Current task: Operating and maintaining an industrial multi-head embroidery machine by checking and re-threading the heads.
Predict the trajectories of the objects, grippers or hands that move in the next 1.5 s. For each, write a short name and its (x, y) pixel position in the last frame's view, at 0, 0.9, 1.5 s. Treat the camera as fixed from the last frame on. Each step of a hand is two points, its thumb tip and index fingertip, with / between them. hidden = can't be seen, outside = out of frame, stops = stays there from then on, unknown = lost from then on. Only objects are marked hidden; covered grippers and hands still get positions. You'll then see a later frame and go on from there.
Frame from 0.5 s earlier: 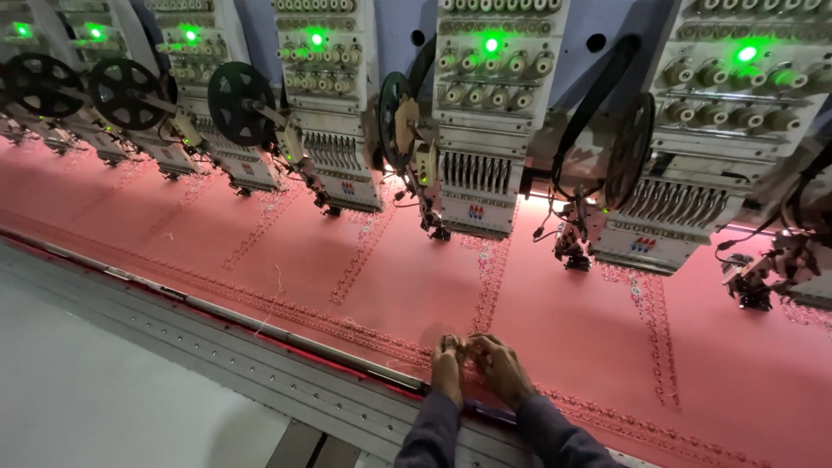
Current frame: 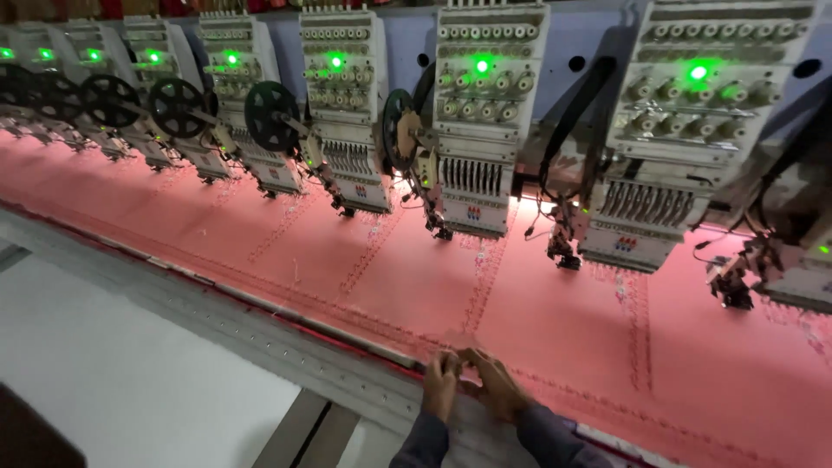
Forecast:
thin pink thread piece: (460, 360) outside outside
left hand: (453, 357)/(458, 363) outside outside
right hand: (457, 383)/(453, 362) outside outside

